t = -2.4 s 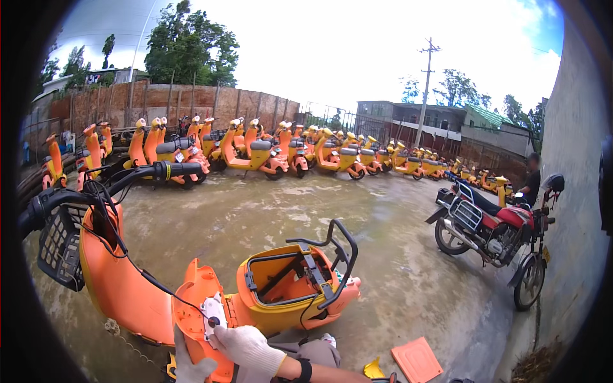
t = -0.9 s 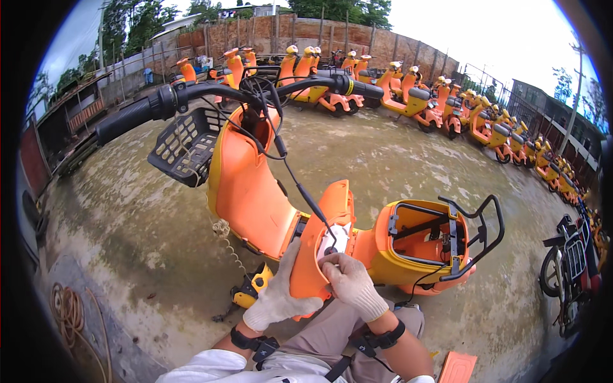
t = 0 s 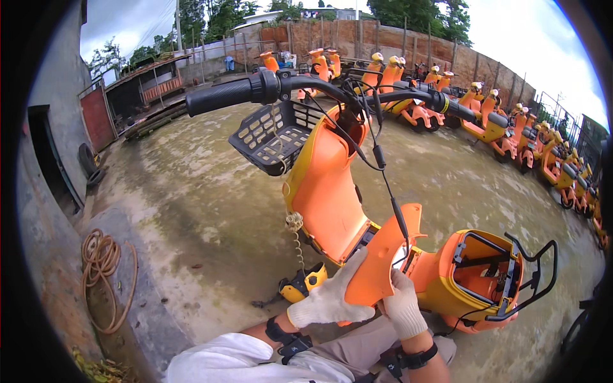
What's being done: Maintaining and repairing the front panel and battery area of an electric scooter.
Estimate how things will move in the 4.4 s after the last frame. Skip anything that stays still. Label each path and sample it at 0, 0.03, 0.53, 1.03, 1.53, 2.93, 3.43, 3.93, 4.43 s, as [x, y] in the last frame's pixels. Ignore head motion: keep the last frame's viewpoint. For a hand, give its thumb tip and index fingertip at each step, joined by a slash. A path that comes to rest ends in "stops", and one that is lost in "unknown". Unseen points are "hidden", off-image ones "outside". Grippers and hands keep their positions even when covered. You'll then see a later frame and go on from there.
orange dashboard cover panel with display: [385, 257] [384, 255] [387, 263] [383, 265] [374, 265] [356, 262] [336, 252] [336, 244] [345, 234]
left hand: [371, 312]/[361, 250] [369, 311]/[359, 248] [369, 310]/[363, 248] [354, 306]/[356, 249] [340, 261]/[361, 263] [332, 278]/[337, 277] [321, 275]/[325, 266] [314, 269]/[314, 265] [311, 251]/[309, 254]
right hand: [381, 275]/[377, 275] [380, 272]/[375, 274] [384, 292]/[387, 282] [388, 278]/[381, 278] [411, 378]/[409, 370] outside outside outside outside

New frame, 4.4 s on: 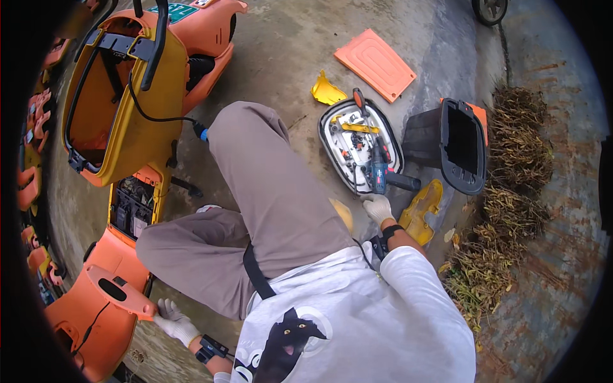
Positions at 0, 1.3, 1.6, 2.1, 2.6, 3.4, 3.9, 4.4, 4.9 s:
small dark screw: hidden hidden hidden hidden hidden hidden hidden [293, 214] [289, 198]
left hand: [151, 313]/[155, 305] [183, 312]/[189, 308] [178, 309]/[181, 304] [178, 313]/[177, 307] [175, 312]/[175, 305] [177, 314]/[179, 305] [186, 248]/[182, 232] [288, 230]/[285, 212] [286, 206]/[291, 199]
right hand: [366, 201]/[362, 196] [358, 159]/[360, 155] [351, 154]/[354, 148] [349, 152]/[354, 155] [362, 146]/[363, 147] [355, 147]/[361, 150] [321, 165]/[320, 156] [296, 223]/[287, 209] [314, 188]/[312, 179]

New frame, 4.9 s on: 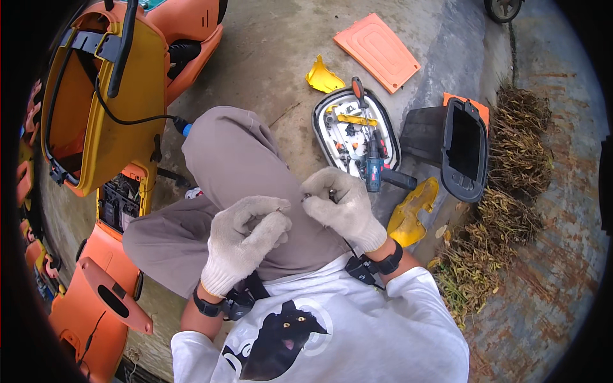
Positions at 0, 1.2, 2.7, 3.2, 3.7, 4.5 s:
left hand: [276, 219]/[282, 210] [270, 203]/[274, 195] [261, 188]/[270, 187] [274, 201]/[276, 205] [259, 188]/[266, 198] [259, 184]/[271, 179]
right hand: [308, 195]/[307, 185] [360, 133]/[359, 129] [362, 134]/[367, 136] [276, 218]/[273, 196] [336, 183]/[339, 173] [387, 202]/[394, 189]

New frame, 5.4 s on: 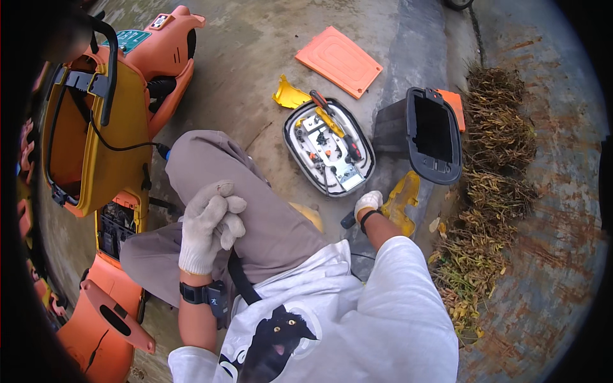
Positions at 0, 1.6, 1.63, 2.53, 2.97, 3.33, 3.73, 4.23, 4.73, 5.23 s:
blue cordless drill: [352, 217] [353, 203] stops
red and black screwdriver: [353, 147] [356, 147] [358, 148] [357, 129] stops
left hand: [219, 195]/[230, 188] [215, 208]/[225, 201] [215, 209]/[225, 202] [220, 212]/[226, 204] [218, 208]/[226, 203] [219, 206]/[227, 201] [219, 203]/[228, 199] [222, 200]/[230, 193] [224, 202]/[235, 196] [243, 193]/[253, 185]
right hand: [363, 215]/[368, 209] [364, 155]/[370, 159] [365, 154]/[371, 160] [355, 162]/[359, 161] [357, 162]/[361, 161] [345, 160]/[348, 156] [343, 168]/[344, 157] [334, 168]/[335, 165] [342, 152]/[346, 151] [309, 154]/[305, 150]

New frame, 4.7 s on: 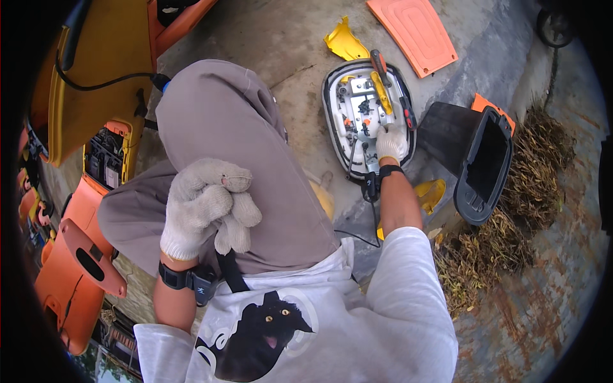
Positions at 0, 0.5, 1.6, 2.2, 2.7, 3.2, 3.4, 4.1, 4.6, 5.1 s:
small dark screw: hidden hidden [251, 220] [219, 238] [221, 219] hidden hidden hidden hidden [163, 184]
small metal screw clip: hidden [348, 135] [265, 213] [292, 197] [251, 221] hidden hidden hidden [157, 151] [165, 188]
left hand: [222, 192]/[241, 181] [253, 186]/[269, 171] [251, 234]/[268, 201] [218, 251]/[237, 208] [221, 231]/[232, 202] [198, 219]/[220, 207] [193, 217]/[213, 210] [187, 214]/[202, 203] [145, 179]/[157, 165] [152, 186]/[164, 168]
right hand: [380, 128]/[384, 128] [353, 139]/[349, 130] [270, 223]/[266, 204] [299, 198]/[278, 185] [263, 221]/[243, 215] [206, 227]/[207, 205] [199, 227]/[201, 202] [201, 221]/[201, 178] [176, 184]/[168, 138] [167, 196]/[173, 179]

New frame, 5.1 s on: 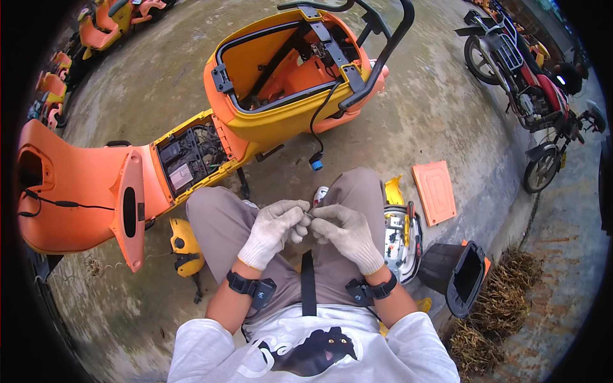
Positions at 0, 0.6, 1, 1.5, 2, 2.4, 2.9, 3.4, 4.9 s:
left hand: [297, 210]/[304, 206] [299, 211]/[305, 209] [299, 212]/[305, 209] [301, 215]/[306, 212] [304, 216]/[309, 210] [305, 219]/[312, 208] [292, 208]/[302, 201] [303, 207]/[309, 203] [293, 203]/[300, 204]
right hand: [317, 221]/[316, 215] [319, 221]/[314, 217] [319, 221]/[314, 220] [320, 222]/[315, 221] [319, 220]/[315, 217] [322, 217]/[316, 215] [319, 215]/[312, 212] [316, 212]/[311, 211] [307, 212]/[308, 194]

